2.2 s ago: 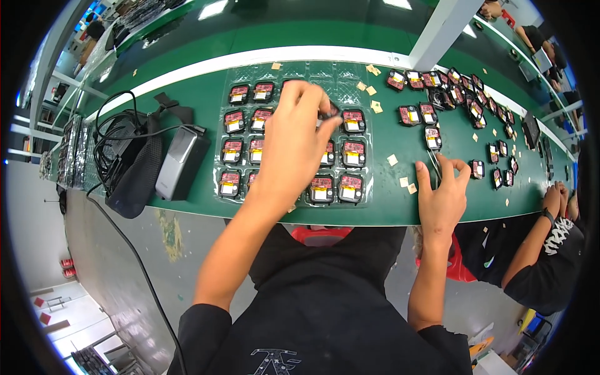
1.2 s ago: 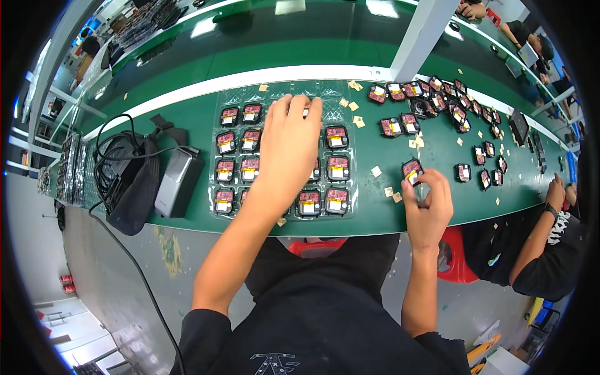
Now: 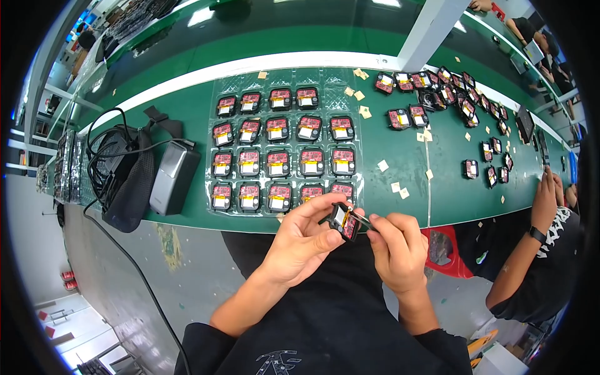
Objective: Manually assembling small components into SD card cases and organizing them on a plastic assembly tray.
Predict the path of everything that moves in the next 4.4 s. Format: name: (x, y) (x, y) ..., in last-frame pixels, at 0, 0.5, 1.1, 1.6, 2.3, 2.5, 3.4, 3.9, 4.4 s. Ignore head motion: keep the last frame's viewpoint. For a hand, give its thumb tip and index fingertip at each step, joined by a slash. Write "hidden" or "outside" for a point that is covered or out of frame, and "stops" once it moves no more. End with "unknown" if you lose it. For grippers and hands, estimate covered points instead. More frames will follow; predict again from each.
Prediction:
small black case with red circuit board: (345, 221) (352, 225) (354, 227) (348, 225) (340, 94) (340, 95) (337, 99) stops
small black case with red circuit board: (398, 119) (398, 119) (398, 119) (398, 119) (406, 154) (406, 155) (355, 213) (352, 218) (350, 219)
metal tweezers: (367, 223) (369, 224) (371, 225) (387, 198) (404, 166) (407, 171) (381, 219) (375, 222) (368, 216)
left hand: (336, 235)/(343, 195) (345, 237)/(352, 202) (351, 239)/(355, 204) (350, 242)/(347, 198) (351, 112)/(340, 104) (355, 119)/(345, 101) (353, 235)/(354, 189) (353, 240)/(350, 193) (349, 239)/(344, 195)

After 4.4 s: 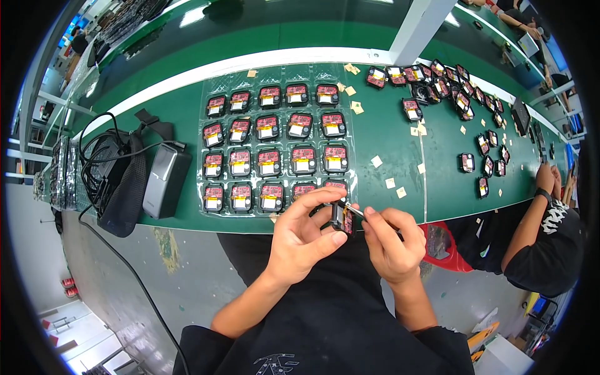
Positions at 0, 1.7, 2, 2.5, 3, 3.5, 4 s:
small black case with red circuit board: (342, 217) (215, 93) (220, 80) stops
small black case with red circuit board: (482, 187) (463, 188) (441, 187) (388, 217) (342, 227) (344, 232) (341, 232)
metal tweezers: (362, 214) (465, 190) (446, 194) (422, 207) (387, 226) (363, 228) (361, 232)
left hand: (343, 237)/(337, 193) (226, 91)/(217, 85) (227, 90)/(221, 83) (339, 187)/(347, 172) (336, 238)/(347, 204) (345, 256)/(350, 211) (341, 249)/(345, 213)
right hand: (366, 221)/(368, 210) (460, 187)/(469, 180) (441, 190)/(446, 179) (371, 234)/(401, 206) (364, 245)/(375, 206) (371, 235)/(372, 223) (367, 237)/(368, 230)

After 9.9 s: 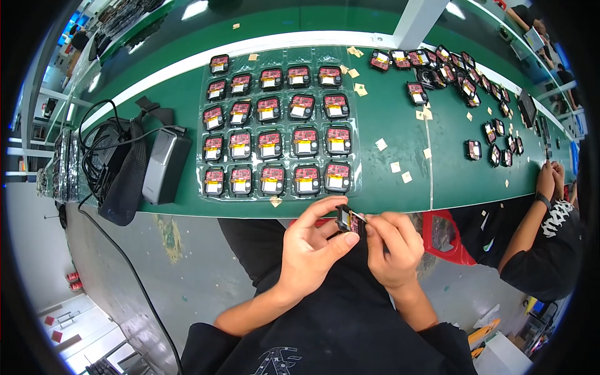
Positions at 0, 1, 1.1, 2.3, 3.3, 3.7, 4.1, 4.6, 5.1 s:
small black case with red circuit board: (350, 222) (248, 60) (251, 61) (243, 61) stops
small black case with red circuit board: (416, 93) (416, 93) (416, 93) (414, 132) (360, 159) (364, 148) (366, 144) (369, 150) (376, 144)
metal tweezers: (364, 219) outside outside hidden (358, 191) (378, 164) (382, 161) (382, 154) (393, 157)
left hand: (354, 238)/(344, 201) (256, 63)/(247, 58) (256, 64)/(249, 59) (362, 131)/(371, 107) (352, 154)/(373, 137) (349, 148)/(364, 130) (351, 155)/(365, 126) (355, 167)/(362, 127) (366, 162)/(375, 124)

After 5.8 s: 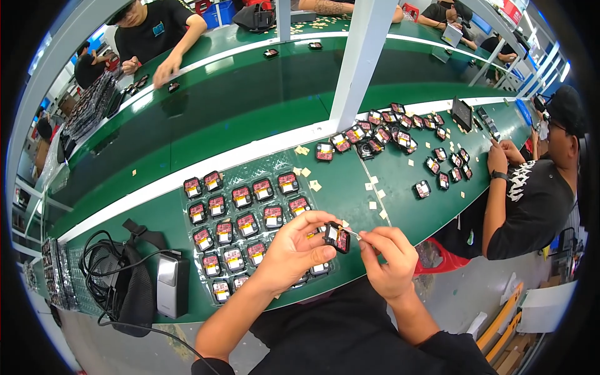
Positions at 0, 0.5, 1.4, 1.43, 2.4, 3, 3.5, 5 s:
metal tweezers: (357, 235) (356, 232) (356, 236) (356, 236) (350, 234) (351, 233) (349, 231) (345, 233)
left hand: (334, 250)/(333, 219) (336, 250)/(332, 216) (335, 251)/(333, 219) (336, 251)/(333, 219) (334, 247)/(333, 219) (331, 244)/(331, 218) (329, 242)/(329, 217) (327, 238)/(326, 216)

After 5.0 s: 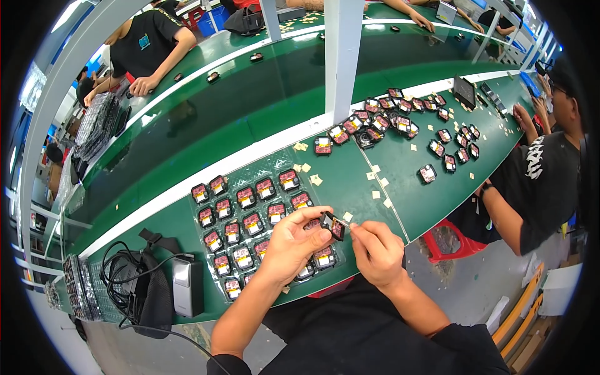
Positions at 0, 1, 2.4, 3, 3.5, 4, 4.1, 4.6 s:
small black case with red circuit board: (333, 226) (254, 187) (243, 176) stops
small black case with red circuit board: (427, 173) (415, 188) (346, 263) (347, 264) stops
metal tweezers: (348, 225) (416, 184) (359, 256) stops
left hand: (328, 231)/(328, 210) (259, 187)/(252, 178) (341, 276)/(333, 246) (344, 278)/(335, 249) (350, 278)/(337, 250) stops
right hand: (356, 233)/(355, 224) (407, 191)/(418, 181) (362, 263)/(367, 249) stops

